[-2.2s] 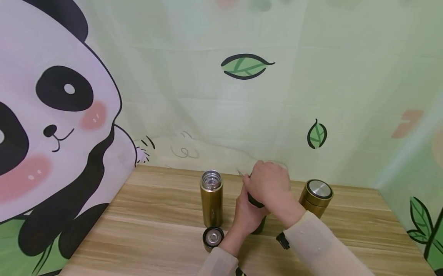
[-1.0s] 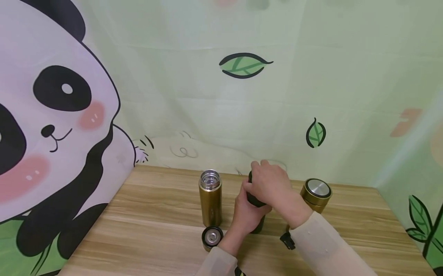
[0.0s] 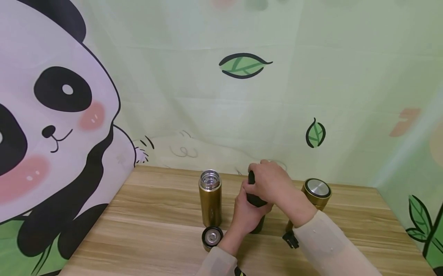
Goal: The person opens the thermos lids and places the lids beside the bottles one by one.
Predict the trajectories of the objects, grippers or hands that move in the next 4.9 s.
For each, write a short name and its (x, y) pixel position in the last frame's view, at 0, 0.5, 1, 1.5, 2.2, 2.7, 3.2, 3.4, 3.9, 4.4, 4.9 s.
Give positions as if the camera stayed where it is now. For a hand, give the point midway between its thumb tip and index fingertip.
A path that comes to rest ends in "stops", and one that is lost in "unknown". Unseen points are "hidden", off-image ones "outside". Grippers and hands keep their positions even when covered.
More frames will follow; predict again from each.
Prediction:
right hand: (244, 175) (243, 176) (241, 178) (242, 179) (242, 182) (243, 187) (240, 185) (238, 177) (244, 178) (247, 179) (249, 179)

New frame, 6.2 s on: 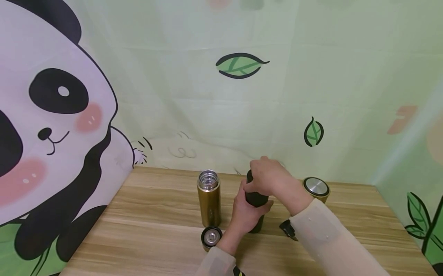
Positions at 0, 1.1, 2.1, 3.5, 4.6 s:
right hand: (246, 178) (245, 183) (245, 185) (249, 188) (240, 169)

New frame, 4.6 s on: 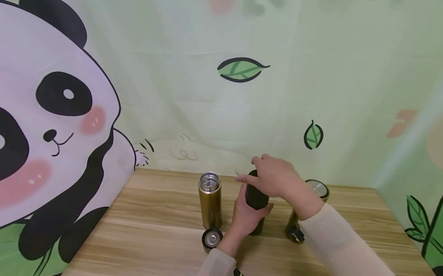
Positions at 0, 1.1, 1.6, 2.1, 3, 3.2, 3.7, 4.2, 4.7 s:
right hand: (241, 171) (247, 179) (248, 180) (247, 180) (244, 182) (244, 181) (244, 181) stops

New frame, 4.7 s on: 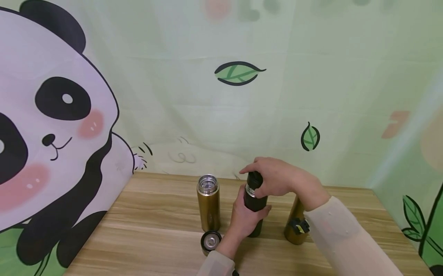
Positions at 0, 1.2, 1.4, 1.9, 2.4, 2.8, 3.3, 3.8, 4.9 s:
black thermos lid: (257, 179) (262, 175) (264, 178) (269, 187) (274, 197) (276, 209) (275, 223) (275, 230) (268, 242)
right hand: (243, 180) (249, 176) (250, 177) (253, 185) (260, 194) (264, 204) (264, 215) (264, 221) (257, 235)

